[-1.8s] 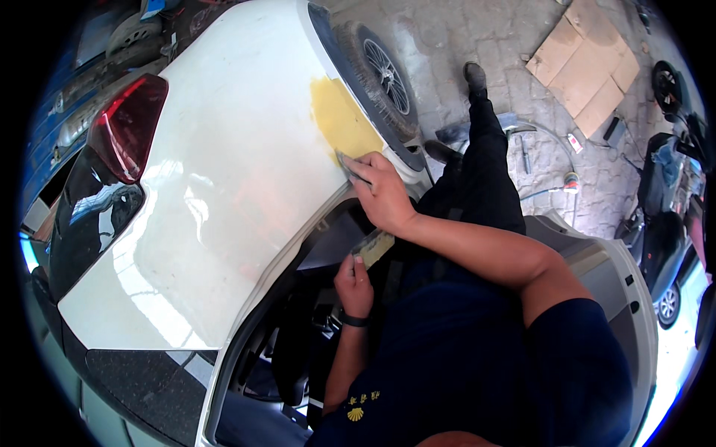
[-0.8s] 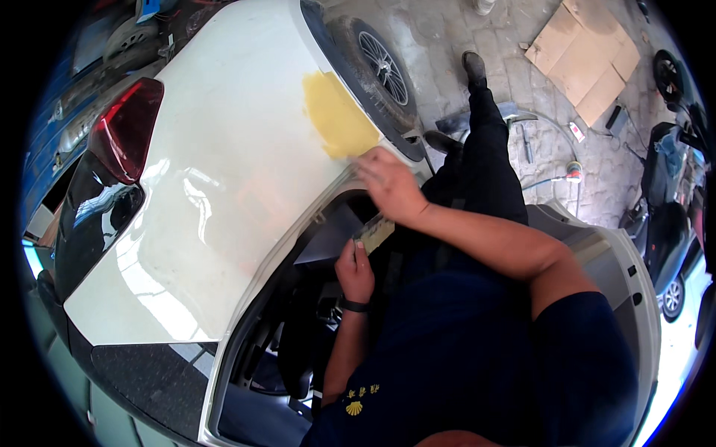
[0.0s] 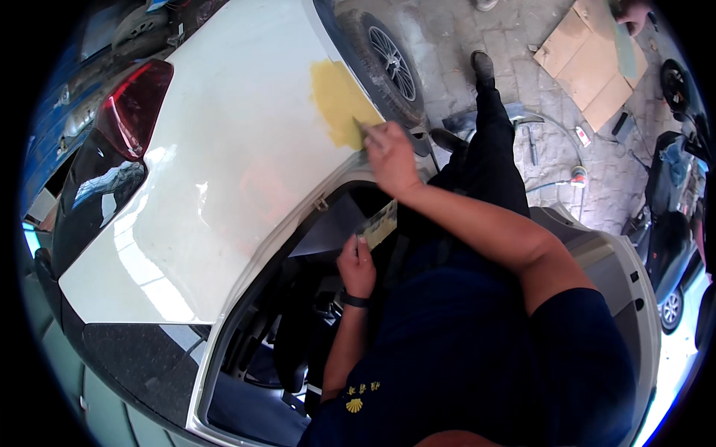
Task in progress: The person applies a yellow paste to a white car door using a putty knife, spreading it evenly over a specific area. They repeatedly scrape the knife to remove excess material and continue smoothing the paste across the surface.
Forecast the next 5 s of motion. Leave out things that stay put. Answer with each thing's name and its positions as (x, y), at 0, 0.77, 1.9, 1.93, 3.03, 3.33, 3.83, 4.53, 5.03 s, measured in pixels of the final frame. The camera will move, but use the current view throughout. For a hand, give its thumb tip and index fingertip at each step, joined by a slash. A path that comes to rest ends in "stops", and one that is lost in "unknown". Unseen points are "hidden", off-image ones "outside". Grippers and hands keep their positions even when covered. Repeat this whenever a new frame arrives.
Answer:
metal putty knife with dark grip: (366, 132) (445, 181) (551, 17) (551, 14) outside outside hidden hidden hidden
paste-smeared metal scraper: (378, 226) (396, 199) (538, 13) (538, 10) outside outside hidden hidden hidden
long pale green flexible spreader: (624, 47) (624, 47) (624, 47) (624, 47) (224, 126) (287, 115) (389, 65) (408, 106) (355, 99)
left hand: (361, 237)/(365, 238) (354, 204)/(364, 197) (408, 2)/outside outside (258, 216)/(260, 188) (312, 199)/(310, 177) (412, 145)/(418, 138) outside/(309, 5) (341, 69)/(372, 63)
right hand: (369, 148)/(363, 131) (465, 188)/(449, 182) (565, 11)/(556, 7) (565, 8)/(556, 4) outside outside (416, 65)/(402, 77) (435, 112)/(436, 112) (388, 125)/(379, 113)

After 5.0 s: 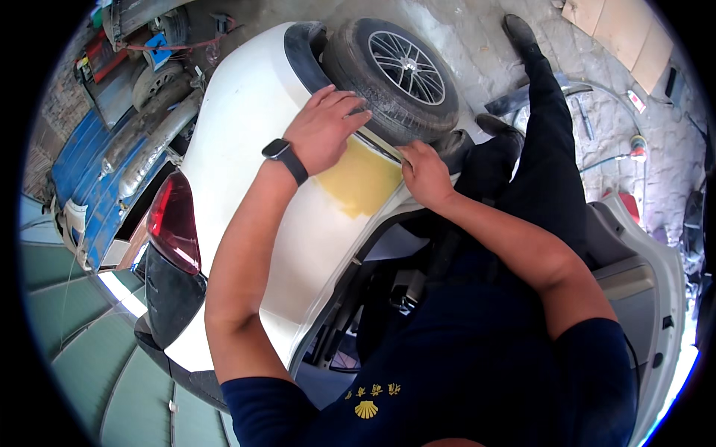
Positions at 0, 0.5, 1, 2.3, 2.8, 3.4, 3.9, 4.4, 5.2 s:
long pale green flexible spreader: (369, 139) (354, 138) (371, 150) (358, 156) (357, 151) (358, 151) (348, 162) (334, 183) (360, 154)
left hand: (336, 132)/(365, 113) (315, 122)/(336, 119) (341, 142)/(359, 139) (334, 162)/(356, 152) (331, 163)/(356, 150) (335, 161)/(353, 149) (327, 172)/(345, 160) (308, 195)/(331, 182) (330, 153)/(358, 148)
right hand: (407, 162)/(396, 151) (401, 165)/(390, 152) (401, 170)/(392, 157) (399, 190)/(386, 171) (398, 191)/(385, 172) (398, 191)/(385, 173) (391, 206)/(379, 185) (377, 227)/(363, 208) (408, 184)/(391, 166)

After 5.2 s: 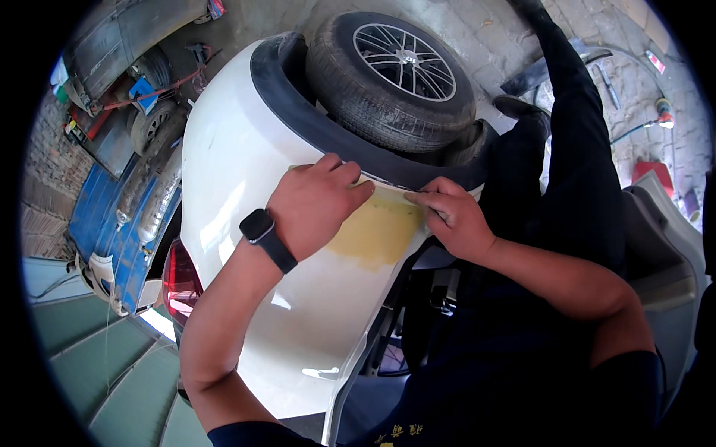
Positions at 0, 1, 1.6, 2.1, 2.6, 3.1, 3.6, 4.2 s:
long pale green flexible spreader: (369, 190) (366, 197) (336, 265) (372, 190) (372, 197) (341, 269) (380, 193) (362, 236)
left hand: (332, 202)/(365, 188) (333, 213)/(359, 199) (312, 272)/(335, 255) (345, 197)/(371, 184) (340, 211)/(368, 195) (321, 283)/(339, 264) (358, 204)/(373, 188) (334, 252)/(357, 233)
right hand: (432, 216)/(409, 198) (420, 233)/(399, 212) (400, 284)/(378, 269) (433, 214)/(411, 196) (427, 230)/(406, 210) (406, 288)/(384, 273) (437, 216)/(415, 201) (415, 265)/(394, 246)

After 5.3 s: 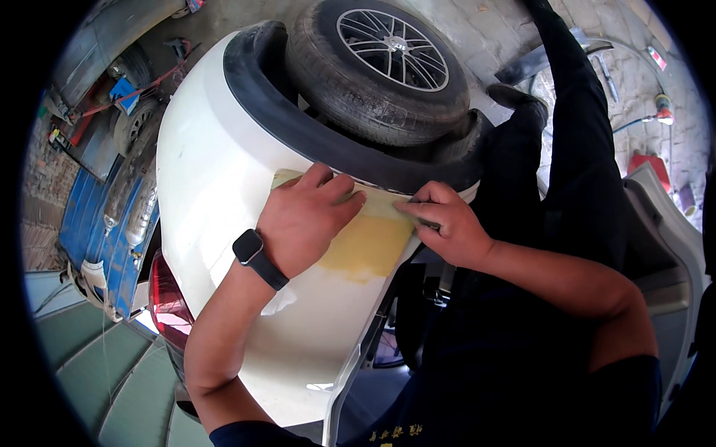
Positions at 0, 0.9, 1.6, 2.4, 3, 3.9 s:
long pale green flexible spreader: (360, 199) (334, 269) (358, 197) (328, 271) (370, 197) (336, 242)
left hand: (325, 215)/(359, 194) (299, 287)/(330, 268) (322, 212)/(355, 193) (306, 290)/(328, 270) (345, 213)/(366, 193) (306, 254)/(325, 236)
right hand: (423, 227)/(398, 206) (409, 285)/(381, 271) (422, 222)/(396, 204) (405, 288)/(378, 274) (433, 217)/(409, 201) (413, 260)/(387, 244)

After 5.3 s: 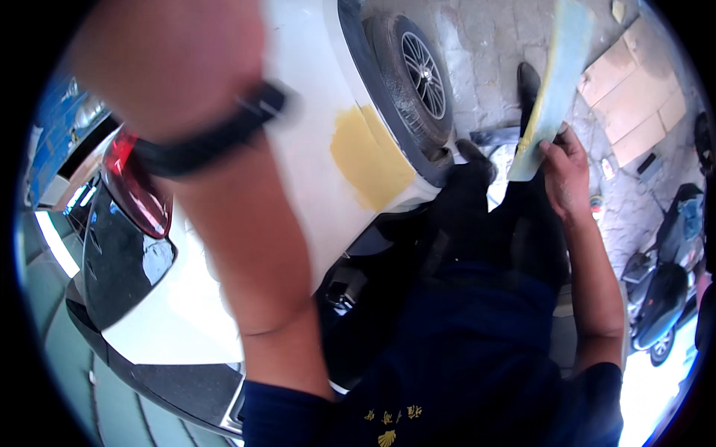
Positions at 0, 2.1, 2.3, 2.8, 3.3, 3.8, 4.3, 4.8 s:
metal putty knife with dark grip: hidden (495, 103) (519, 63) (487, 132) (507, 133) hidden hidden hidden
long pale green flexible spreader: (554, 92) (394, 253) (392, 259) (378, 279) (427, 222) hidden hidden hidden
right hand: (543, 142)/(541, 120) (495, 106)/(474, 85) (530, 55)/(506, 42) (485, 148)/(464, 116) (529, 179)/(471, 91) unknown

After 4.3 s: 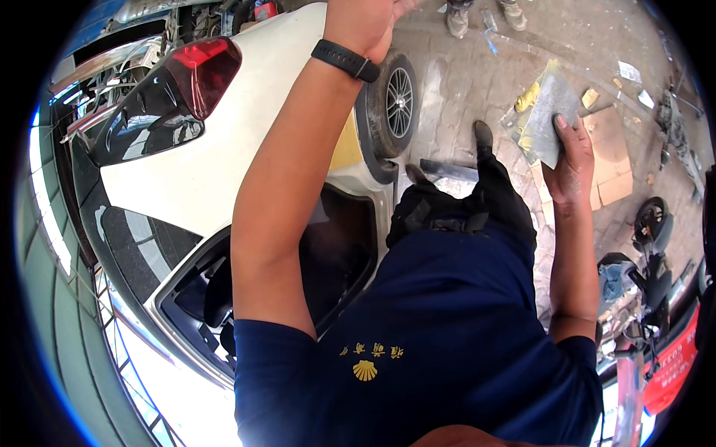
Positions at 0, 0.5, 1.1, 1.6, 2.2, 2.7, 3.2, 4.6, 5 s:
metal putty knife with dark grip: (546, 114) (523, 109) (396, 121) (357, 192) (388, 156) (374, 156) (376, 176) (374, 156) (336, 212)
paste-smeared metal scraper: hidden hidden (336, 152) (349, 210) (332, 232) (333, 232) (340, 222) (336, 230) (317, 224)
left hand: outside (404, 63)/(422, 49) (337, 162)/(344, 150) (328, 214)/(334, 205) (296, 230)/(308, 226) (302, 233)/(313, 228) (311, 222)/(320, 218) (308, 232)/(316, 226) (294, 225)/(302, 220)
right hand: (559, 118)/(549, 100) (537, 113)/(531, 97) (402, 120)/(404, 107) (363, 196)/(355, 186) (389, 160)/(391, 158) (376, 161)/(380, 161) (378, 185)/(378, 179) (376, 158)/(375, 151) (343, 215)/(337, 210)

